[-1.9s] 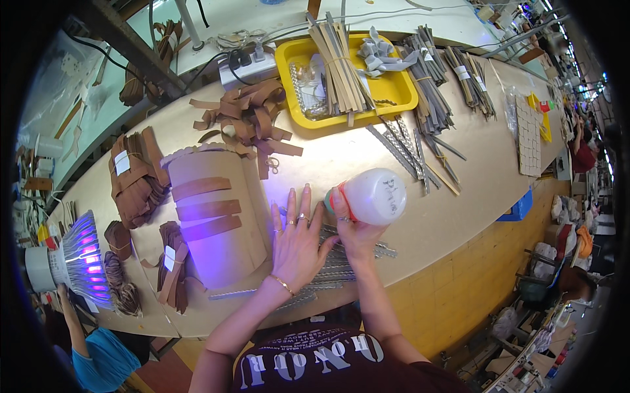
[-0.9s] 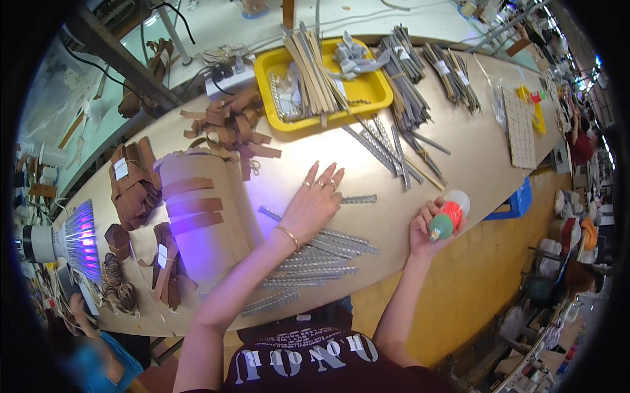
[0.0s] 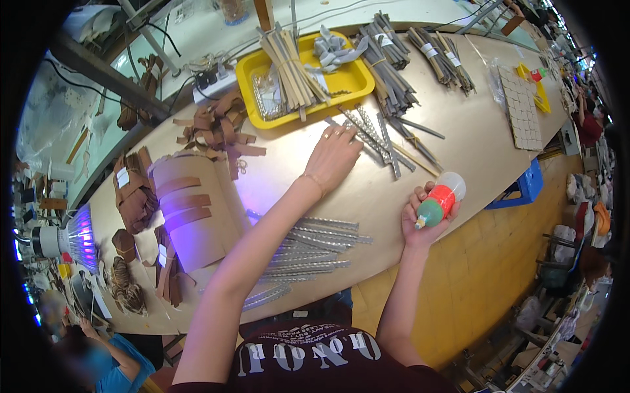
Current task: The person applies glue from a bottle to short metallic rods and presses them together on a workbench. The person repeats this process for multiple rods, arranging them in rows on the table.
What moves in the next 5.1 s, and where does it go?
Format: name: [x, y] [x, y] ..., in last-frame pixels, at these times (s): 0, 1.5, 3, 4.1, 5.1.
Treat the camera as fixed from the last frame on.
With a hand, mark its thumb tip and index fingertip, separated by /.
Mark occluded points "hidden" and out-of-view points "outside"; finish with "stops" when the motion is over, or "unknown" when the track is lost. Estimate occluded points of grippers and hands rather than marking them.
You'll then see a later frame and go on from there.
glue bottle with red label and green cap: [441, 199] [402, 206] [304, 195] [442, 212] [429, 208]
short silver metallic strip: [352, 140] [322, 196] hidden [320, 205] [319, 212]
left hand: [358, 154]/[357, 146] [308, 215]/[287, 183] [306, 232]/[286, 201] [304, 215]/[294, 190] [371, 140]/[373, 136]
right hand: [461, 203]/[432, 186] [383, 198]/[405, 190] [285, 191]/[298, 187] [460, 206]/[441, 200] [439, 202]/[424, 195]

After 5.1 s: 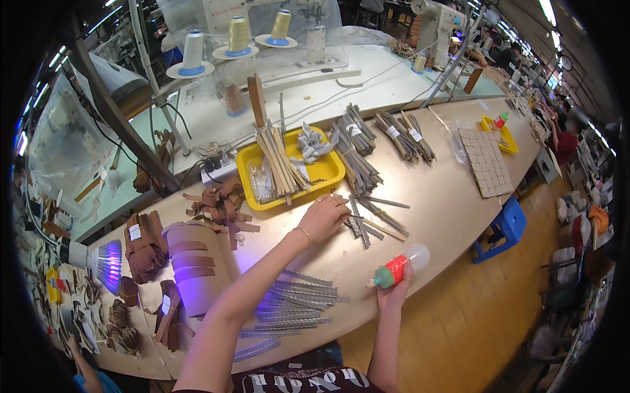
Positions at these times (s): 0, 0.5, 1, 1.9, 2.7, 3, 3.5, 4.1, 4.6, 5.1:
glue bottle with red label and green cap: [400, 267] [400, 267] [398, 264] [400, 251] [416, 260] stops
short silver metallic strip: [341, 208] [313, 260] [314, 258] [316, 261] stops
left hand: [345, 217]/[347, 213] [327, 263]/[327, 259] [304, 259]/[306, 249] [333, 292]/[320, 262] unknown
right hand: [409, 261]/[397, 259] [411, 261]/[398, 259] [408, 259]/[401, 256] [400, 242]/[425, 241] [432, 261]/[447, 259] [443, 262]/[455, 262] [344, 255]/[348, 252] [346, 259]/[351, 258] [328, 267]/[331, 263] [339, 256]/[344, 248]

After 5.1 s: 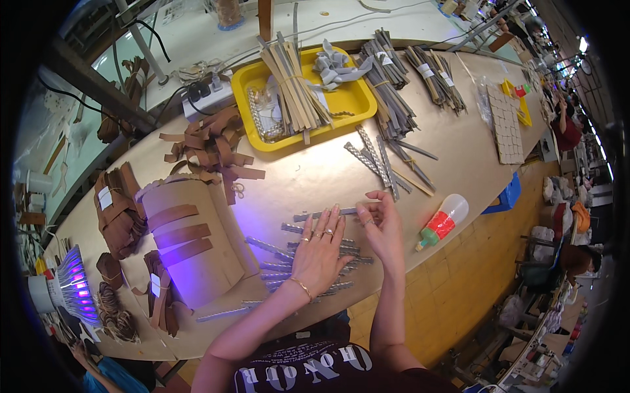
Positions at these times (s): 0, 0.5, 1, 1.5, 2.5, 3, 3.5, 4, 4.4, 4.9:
short silver metallic strip: [331, 213] [330, 214] [328, 215] [327, 215] [329, 218] [331, 213] [322, 188] [331, 182] [309, 203] [313, 207]
left hand: [350, 256]/[340, 217] [351, 253]/[341, 214] [350, 245]/[341, 211] [349, 243]/[342, 210] [348, 243]/[348, 214] [350, 237]/[345, 210] [333, 219]/[323, 191] [332, 194]/[331, 181] [315, 214]/[317, 200] [307, 211]/[299, 194]
right hand: [359, 209]/[366, 199] [360, 208]/[374, 202] [359, 208]/[374, 205] [358, 209]/[373, 206] [366, 219]/[371, 207] [370, 232]/[366, 207] [351, 231]/[343, 220] [377, 225]/[370, 213] [359, 225]/[361, 217] [340, 221]/[347, 212]

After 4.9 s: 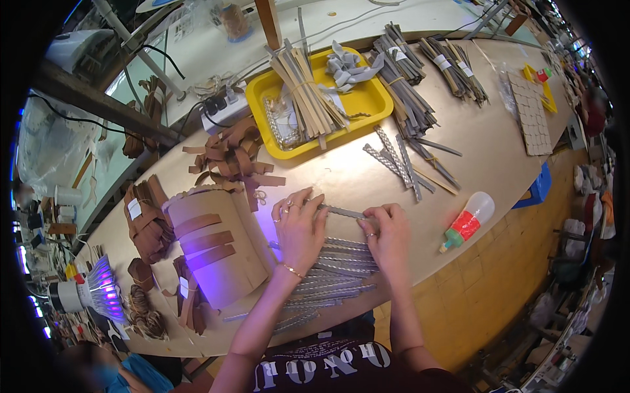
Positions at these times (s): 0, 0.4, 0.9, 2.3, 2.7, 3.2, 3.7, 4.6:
left hand: [329, 215]/[321, 198] [354, 249]/[337, 209] [354, 249]/[338, 209] [327, 237]/[321, 202] [322, 243]/[314, 202] [323, 244]/[317, 202] [323, 243]/[327, 206] [330, 238]/[343, 204]
right hand: [363, 223]/[370, 214] [376, 221]/[382, 211] [377, 216]/[383, 210] [348, 205]/[363, 196] [324, 207]/[330, 193] [359, 205]/[372, 200] stops

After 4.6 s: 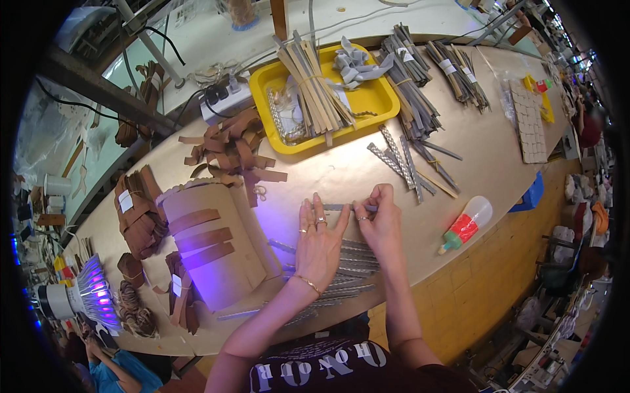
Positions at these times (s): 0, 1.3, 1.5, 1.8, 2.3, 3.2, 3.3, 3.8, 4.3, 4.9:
left hand: [329, 237]/[344, 202] [345, 238]/[355, 202] stops
right hand: [357, 203]/[373, 197] [366, 201]/[380, 193] [367, 203]/[382, 193] [371, 203]/[385, 194] [375, 204]/[388, 198] [386, 227]/[373, 205] [384, 227]/[375, 208] [377, 213]/[383, 207] stops

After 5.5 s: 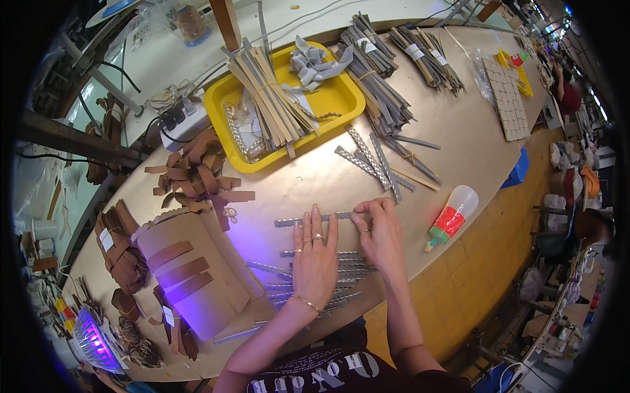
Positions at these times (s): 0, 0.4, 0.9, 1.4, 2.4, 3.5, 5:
short silver metallic strip: [315, 218] [315, 218] [315, 219] [314, 218] [317, 213] [320, 187] [318, 219]
right hand: [356, 217]/[361, 212] [355, 217]/[361, 213] [344, 219]/[349, 217] [355, 214]/[360, 215] [367, 227]/[356, 209] [373, 216]/[373, 201] [359, 219]/[361, 210]

